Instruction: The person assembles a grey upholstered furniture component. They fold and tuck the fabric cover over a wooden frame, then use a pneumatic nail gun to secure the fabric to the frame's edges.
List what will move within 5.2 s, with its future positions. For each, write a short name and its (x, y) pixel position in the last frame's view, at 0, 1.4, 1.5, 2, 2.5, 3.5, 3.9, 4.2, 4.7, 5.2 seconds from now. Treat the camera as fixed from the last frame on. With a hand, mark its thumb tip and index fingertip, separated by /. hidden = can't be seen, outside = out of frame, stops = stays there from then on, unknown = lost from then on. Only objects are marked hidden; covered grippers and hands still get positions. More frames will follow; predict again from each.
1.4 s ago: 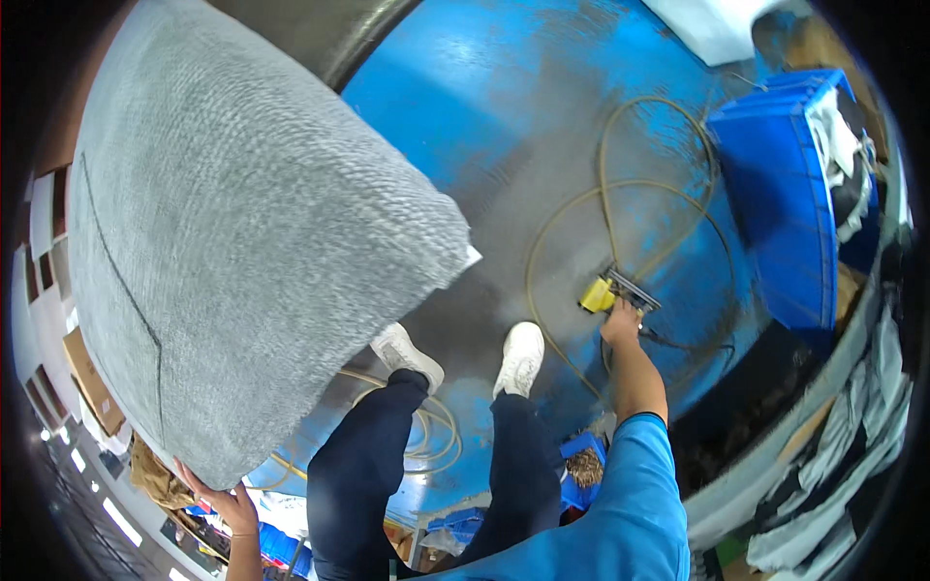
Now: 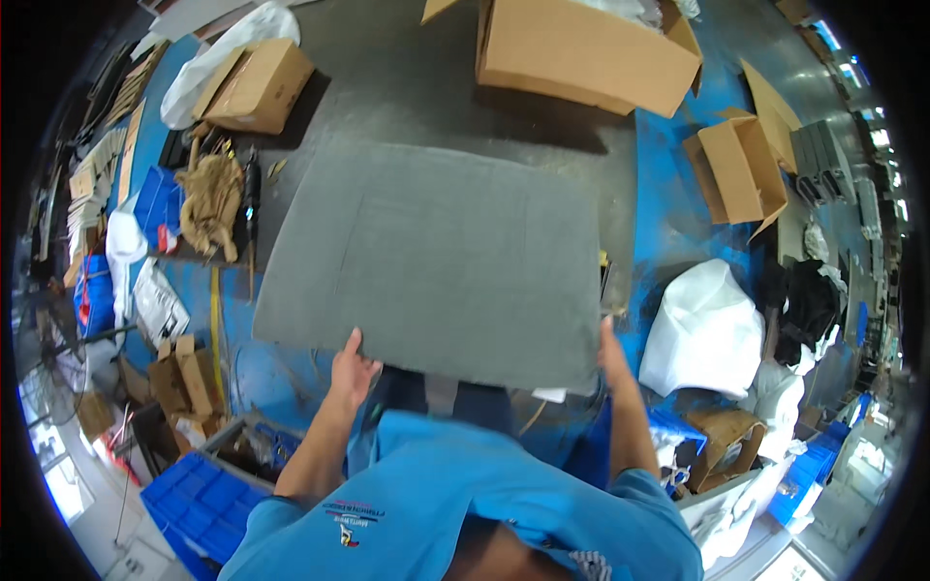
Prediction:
grey upholstered wooden frame panel: (433, 264) (445, 232) (445, 233) (438, 240) (421, 233) (429, 244) stops
left hand: (357, 327)/(368, 323) (427, 233)/(423, 234) (423, 235)/(418, 233) (382, 241)/(381, 231) (376, 236)/(375, 225) (404, 254)/(373, 259) (347, 252)/(344, 251) (344, 255)/(337, 257) (339, 268)/(338, 258) (375, 253)/(361, 258)
right hand: (606, 318)/(589, 324) (661, 209)/(676, 203) (669, 205)/(687, 198) (417, 247)/(448, 246) (446, 239)/(456, 233) (467, 252)/(464, 235) (409, 272)/(407, 249) (386, 249)/(420, 242) (468, 244)/(485, 228) (460, 238)/(478, 224)

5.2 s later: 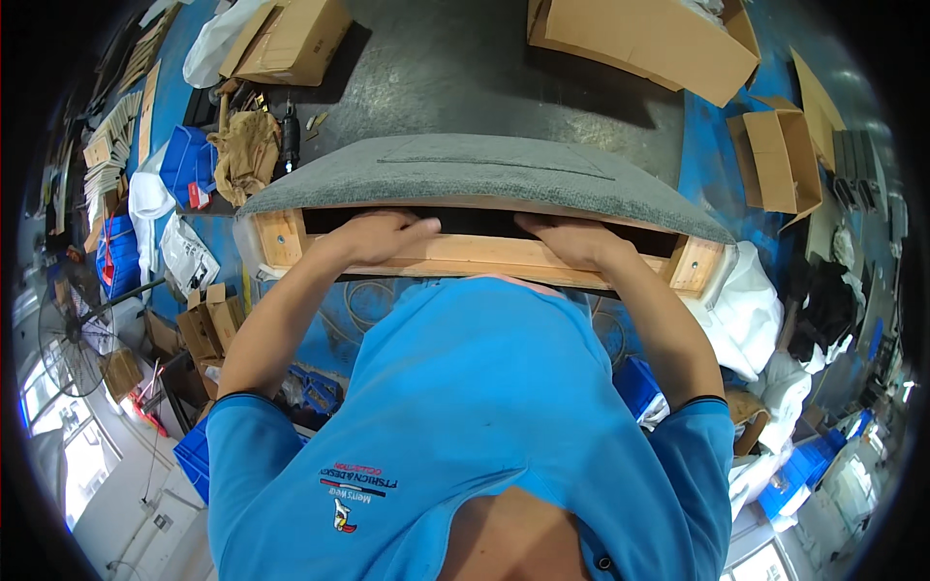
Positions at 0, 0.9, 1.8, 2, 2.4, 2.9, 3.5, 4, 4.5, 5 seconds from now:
grey upholstered wooden frame panel: (482, 218) (485, 218) (480, 216) (477, 213) (466, 213) (466, 193) (461, 148) (464, 161) (478, 172) (478, 194)
left hand: (431, 227)/(412, 227) (405, 221)/(400, 222) (400, 239)/(391, 231) (354, 232)/(358, 220) (363, 222)/(358, 213) (376, 190)/(361, 186) (377, 146)/(363, 146) (379, 157)/(360, 160) (367, 168)/(346, 172) (359, 193)/(339, 197)
right hand: (516, 220)/(529, 201) (427, 230)/(451, 230) (470, 220)/(490, 224) (450, 228)/(484, 248) (448, 239)/(477, 235) (384, 195)/(407, 185) (452, 141)/(462, 146) (447, 167)/(467, 168) (493, 174)/(491, 167) (530, 207)/(528, 206)

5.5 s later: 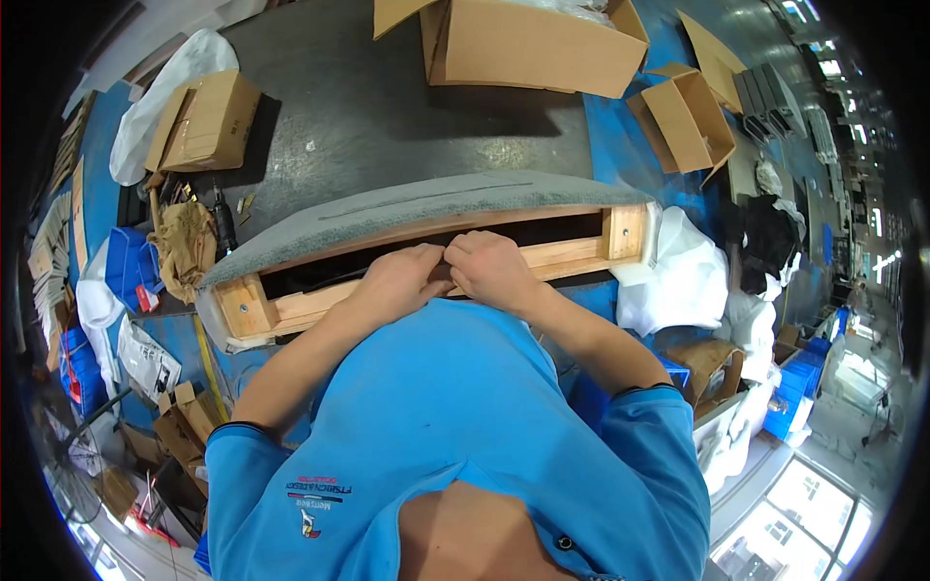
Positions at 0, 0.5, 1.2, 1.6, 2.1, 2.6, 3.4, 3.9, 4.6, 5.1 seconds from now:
grey upholstered wooden frame panel: (433, 247) (441, 242) (441, 238) (442, 240) (451, 231) (451, 225) (429, 229) stops
left hand: (446, 277)/(437, 257) (435, 253)/(431, 247) (433, 265)/(431, 253) (423, 274)/(424, 263) (414, 249)/(412, 239) (417, 257)/(414, 246) (322, 283)/(333, 265) (311, 293)/(314, 280) (387, 272)/(393, 258) (392, 267)/(396, 255)
right hand: (455, 264)/(456, 260) (502, 237)/(516, 240) (547, 240)/(545, 235) (574, 238)/(575, 233) (570, 227)/(566, 219) (627, 225)/(624, 218) (564, 237)/(562, 227) (551, 250)/(531, 234) (533, 253)/(517, 242) (533, 252)/(522, 243)

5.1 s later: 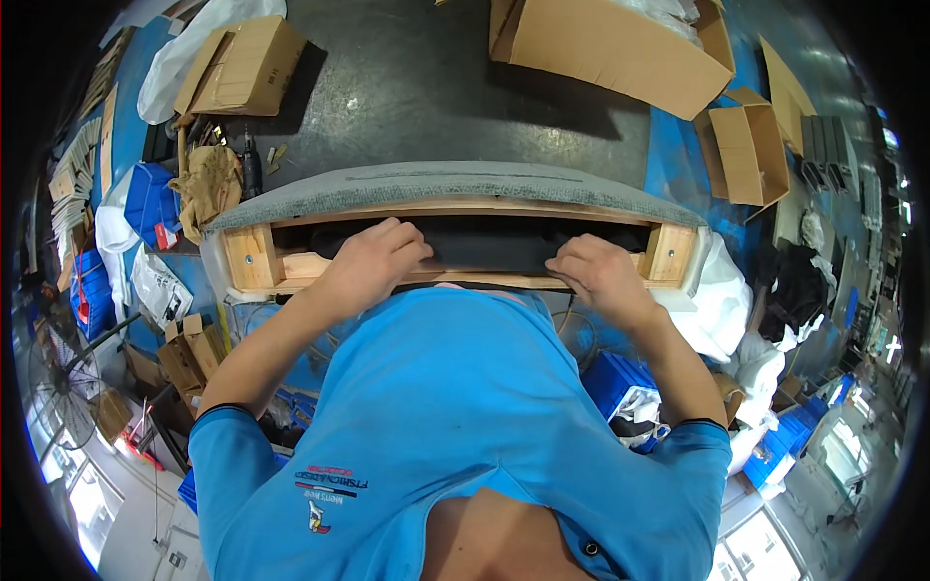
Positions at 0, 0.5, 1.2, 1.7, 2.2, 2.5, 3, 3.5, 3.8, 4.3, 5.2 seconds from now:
grey upholstered wooden frame panel: (455, 232) (456, 235) (491, 202) (515, 206) (499, 209) (452, 213) (433, 219) (432, 224) (437, 221) (426, 220) (430, 225)
yellow pneumatic nail gun: hidden hidden hidden hidden (559, 317) (569, 325) (533, 270) (552, 293) (547, 292) (552, 291) (488, 285)
left hand: (414, 266)/(420, 254) (421, 283)/(427, 275) (456, 257)/(470, 231) (412, 262)/(432, 239) (436, 263)/(455, 238) (463, 266)/(482, 244) (475, 272)/(484, 254) (329, 239)/(325, 226) (297, 245)/(306, 227) (340, 242)/(345, 231) (355, 272)/(377, 262)
right hand: (564, 276)/(554, 265) (564, 288)/(551, 273) (546, 261)/(556, 247) (558, 267)/(568, 265) (561, 295)/(561, 299) (544, 346)/(546, 344) (509, 292)/(527, 282) (528, 301)/(531, 295) (517, 306)/(525, 299) (524, 299)/(533, 293) (458, 306)/(470, 300)

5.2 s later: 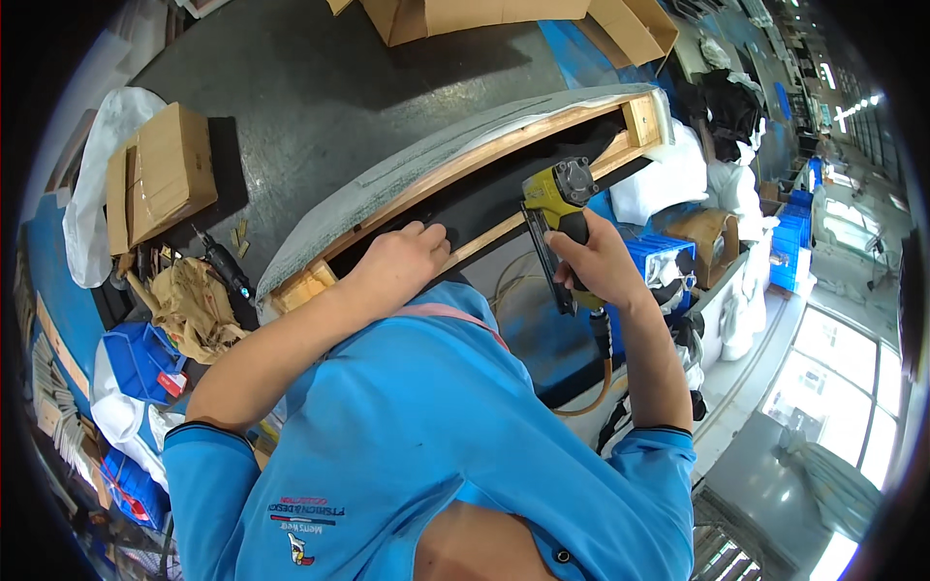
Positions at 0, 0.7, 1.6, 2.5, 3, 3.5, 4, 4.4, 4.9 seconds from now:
grey upholstered wooden frame panel: (472, 192) (462, 194) (451, 202) (436, 209) (458, 188) (492, 149) (523, 137) (535, 137) (533, 141)
yellow pneumatic nail gun: (558, 209) (506, 246) (471, 249) (394, 295) (609, 227) (664, 137) (656, 131) (660, 132) (665, 136)
left hand: (428, 269)/(441, 249) (368, 281)/(368, 267) (363, 302)/(362, 298) (329, 309)/(339, 301) (308, 260)/(317, 254) (592, 123)/(570, 121) (593, 95)/(582, 110) (609, 118)/(599, 117) (622, 150)/(623, 130)
right hand: (547, 237)/(547, 231) (494, 280)/(498, 272) (466, 290)/(469, 279) (407, 342)/(391, 295) (587, 253)/(589, 249) (661, 149)/(657, 143) stops

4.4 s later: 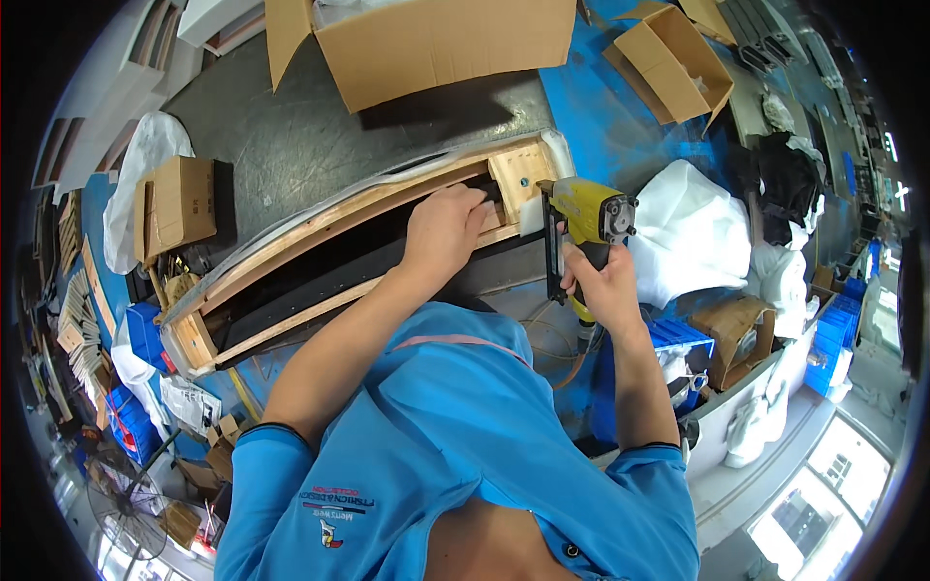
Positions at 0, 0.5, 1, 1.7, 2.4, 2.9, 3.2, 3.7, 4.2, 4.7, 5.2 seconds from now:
grey upholstered wooden frame panel: (371, 247) (371, 252) (355, 262) (351, 274) (336, 275) (371, 246) (379, 253) (358, 256) (326, 275) (330, 288) (333, 295)
yellow pneumatic nail gun: (589, 225) (593, 231) (540, 210) (523, 242) (465, 273) (557, 254) (543, 258) (490, 273) hidden hidden hidden
left hand: (490, 213)/(482, 211) (501, 257)/(506, 230) (491, 289)/(499, 273) (426, 288)/(433, 261) (358, 318)/(357, 295) (343, 312)/(336, 269) (322, 304)/(305, 274) (295, 274)/(281, 289) (253, 327)/(246, 315) (256, 331)/(251, 324) (258, 341)/(255, 329)
right hand: (567, 248)/(561, 232) (563, 253)/(561, 238) (521, 248)/(533, 232) (493, 272)/(505, 268) (433, 318)/(445, 307) (555, 280)/(559, 265) (528, 249)/(535, 234) (430, 324)/(414, 321) (280, 296)/(307, 274) (283, 324)/(325, 288) (278, 339)/(320, 297)

